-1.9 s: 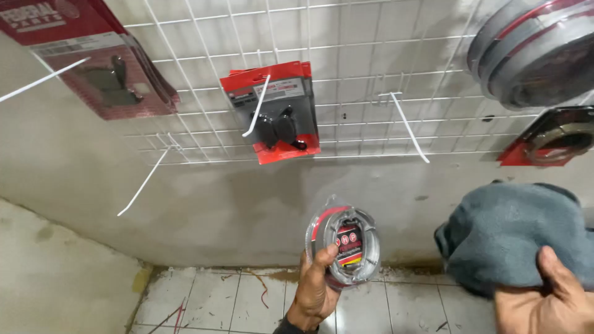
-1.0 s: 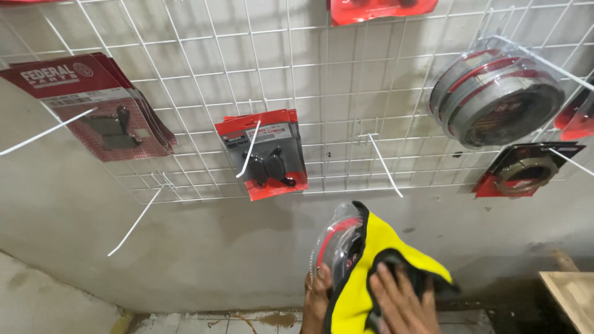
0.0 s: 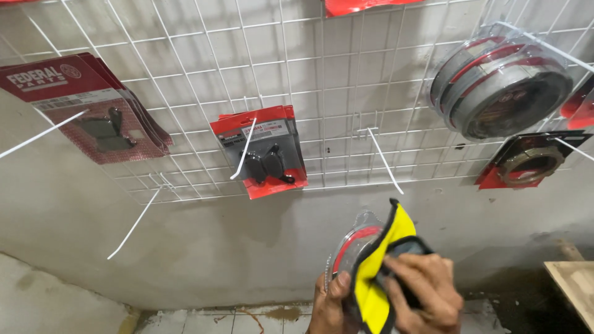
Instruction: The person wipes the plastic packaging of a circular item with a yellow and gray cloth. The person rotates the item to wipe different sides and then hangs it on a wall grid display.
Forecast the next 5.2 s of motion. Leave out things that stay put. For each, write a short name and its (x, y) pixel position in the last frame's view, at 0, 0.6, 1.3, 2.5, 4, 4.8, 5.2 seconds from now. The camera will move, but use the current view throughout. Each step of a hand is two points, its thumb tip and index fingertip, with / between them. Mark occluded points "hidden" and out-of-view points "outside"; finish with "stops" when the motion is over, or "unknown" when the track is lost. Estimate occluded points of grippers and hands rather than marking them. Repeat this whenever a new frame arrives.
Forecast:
round clear plastic brake shoe package: (358, 260) (361, 257) (371, 294) (366, 278) (363, 265) (359, 274) (364, 271)
yellow and gray cloth: (388, 269) (380, 279) (386, 273) (403, 288) (386, 299) (392, 297) (399, 289)
left hand: (344, 279)/(359, 271) (341, 275)/(357, 259) (369, 321)/(380, 293) (366, 303)/(376, 263) (350, 297)/(342, 267) (338, 292)/(343, 274) (340, 282)/(348, 271)
right hand: (384, 282)/(387, 262) (365, 312)/(367, 295) (386, 277)/(379, 257) (392, 304)/(389, 283) (380, 312)/(371, 306) (393, 304)/(386, 304) (397, 295)/(388, 289)

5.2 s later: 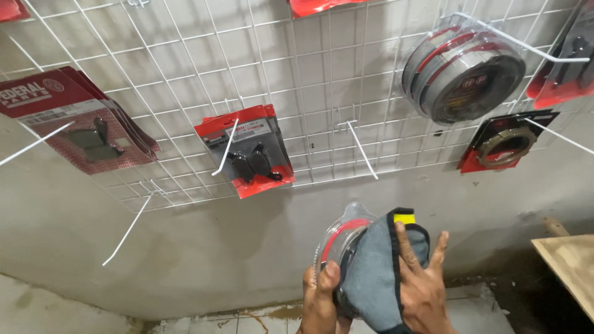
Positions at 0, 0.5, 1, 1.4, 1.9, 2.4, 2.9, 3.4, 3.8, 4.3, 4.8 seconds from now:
round clear plastic brake shoe package: (351, 258) (354, 267) (364, 293) (369, 265) (366, 255) (352, 268) (361, 292) (367, 272) (359, 268) (347, 272) (349, 271)
yellow and gray cloth: (382, 271) (402, 241) (391, 259) (412, 270) (407, 238) (402, 263) (400, 259) (411, 289) (410, 280) (367, 251) (366, 261)
left hand: (327, 269)/(336, 260) (353, 298)/(351, 243) (368, 299)/(374, 272) (381, 298)/(363, 234) (365, 280)/(362, 226) (328, 291)/(334, 247) (331, 296)/(342, 260) (325, 287)/(342, 242) (333, 272)/(345, 235) (344, 282)/(343, 237) (344, 285)/(345, 240)
right hand: (381, 277)/(373, 272) (392, 258)/(406, 215) (372, 286)/(368, 240) (387, 297)/(392, 274) (404, 249)/(396, 232) (404, 281)/(398, 255) (389, 247)/(376, 250) (415, 268)/(397, 267) (407, 258)/(395, 255) (367, 278)/(360, 242) (361, 298)/(367, 302)

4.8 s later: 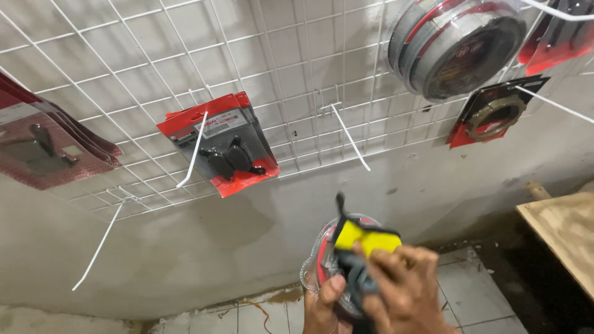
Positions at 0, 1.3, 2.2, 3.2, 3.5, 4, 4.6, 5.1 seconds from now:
round clear plastic brake shoe package: (345, 267) (347, 270) (359, 263) (346, 285) (343, 277) (339, 263) (343, 275) (356, 305)
yellow and gray cloth: (362, 255) (362, 277) (360, 276) (375, 258) (340, 281) (382, 278) (390, 262) (404, 284)
left hand: (341, 284)/(338, 233) (328, 302)/(320, 248) (333, 294)/(333, 253) (347, 309)/(334, 273) (354, 310)/(360, 281) (333, 301)/(329, 266) (313, 293)/(315, 245) (328, 318)/(349, 274)
right hand: (361, 296)/(368, 298) (351, 316)/(359, 280) (353, 298)/(345, 279) (383, 266)/(377, 247) (367, 308)/(339, 292) (367, 299)/(377, 293) (385, 246)/(371, 247) (372, 267)/(380, 282)

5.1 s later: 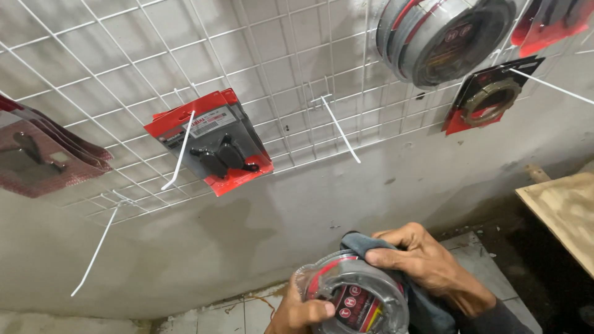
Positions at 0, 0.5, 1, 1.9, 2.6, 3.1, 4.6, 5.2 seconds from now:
round clear plastic brake shoe package: (353, 299) (342, 291) (330, 288) (310, 263) (319, 270) (317, 277) (323, 277) (323, 279)
yellow and gray cloth: (401, 276) (391, 245) (360, 251) (395, 290) (387, 270) (354, 240) (360, 244) (356, 240)
left hand: (325, 312)/(346, 268) (334, 311)/(341, 288) (322, 303)/(333, 282) (290, 280)/(290, 243) (295, 281)/(303, 245) (310, 295)/(313, 253) (313, 302)/(313, 264) (292, 284)/(306, 259)
right hand: (369, 260)/(378, 275) (395, 228)/(406, 214) (364, 262)/(361, 242) (410, 282)/(407, 260) (388, 276)/(385, 252) (344, 264)/(337, 245) (361, 268)/(357, 249) (348, 274)/(340, 256)

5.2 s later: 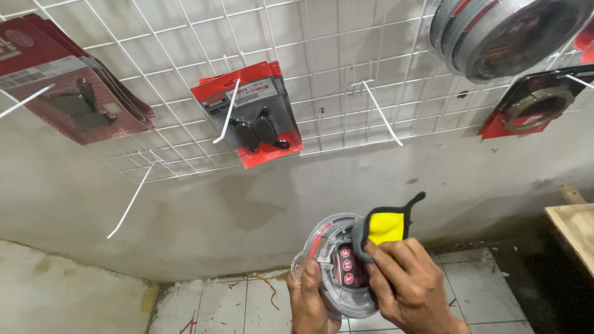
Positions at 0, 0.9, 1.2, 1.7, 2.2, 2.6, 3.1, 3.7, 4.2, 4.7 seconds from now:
round clear plastic brake shoe package: (343, 265) (333, 254) (338, 252) (342, 255) (349, 255) (342, 258) (348, 257) (354, 295) (328, 242) (347, 257)
yellow and gray cloth: (382, 232) (430, 277) (362, 267) (365, 277) (365, 275) (366, 264) (369, 286) (371, 239) (357, 305) (409, 295)
left hand: (313, 265)/(328, 244) (293, 250)/(316, 234) (301, 251)/(332, 258) (304, 251)/(329, 258) (312, 254)/(336, 261) (308, 261)/(329, 268) (302, 255)/(325, 248) (339, 266)/(348, 287) (276, 258)/(294, 242) (315, 259)/(335, 228)
right hand: (370, 264)/(364, 245) (462, 269)/(450, 251) (342, 321)/(346, 284) (350, 306)/(350, 292) (363, 292)/(358, 288) (353, 259)/(348, 242) (360, 309)/(354, 290) (356, 270)/(345, 257) (377, 279)/(357, 267) (392, 233)/(375, 238)

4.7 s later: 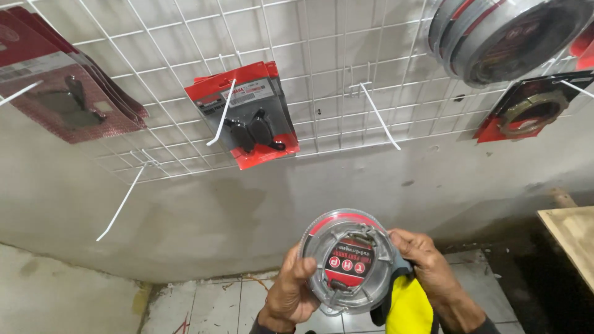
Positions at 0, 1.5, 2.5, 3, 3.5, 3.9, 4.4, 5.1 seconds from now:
round clear plastic brake shoe package: (346, 262) (347, 252) (368, 266) (357, 266) (340, 236) (369, 264) (386, 258) (433, 276)
yellow and gray cloth: (407, 302) (377, 248) (424, 256) (397, 272) (389, 295) (425, 287) (426, 313) outside
left hand: (315, 264)/(335, 233) (346, 281)/(346, 260) (365, 298)/(372, 264) (349, 292)/(335, 270) (316, 253)/(320, 231) (341, 272)/(347, 246) (363, 262)/(373, 239) (397, 263)/(413, 255)
right hand: (391, 239)/(374, 243) (367, 258)/(366, 243) (420, 248)/(418, 216) (391, 246)/(396, 227) (403, 285)/(401, 271) (422, 238)/(409, 241) (441, 295)/(422, 274) (472, 308)/(466, 282)

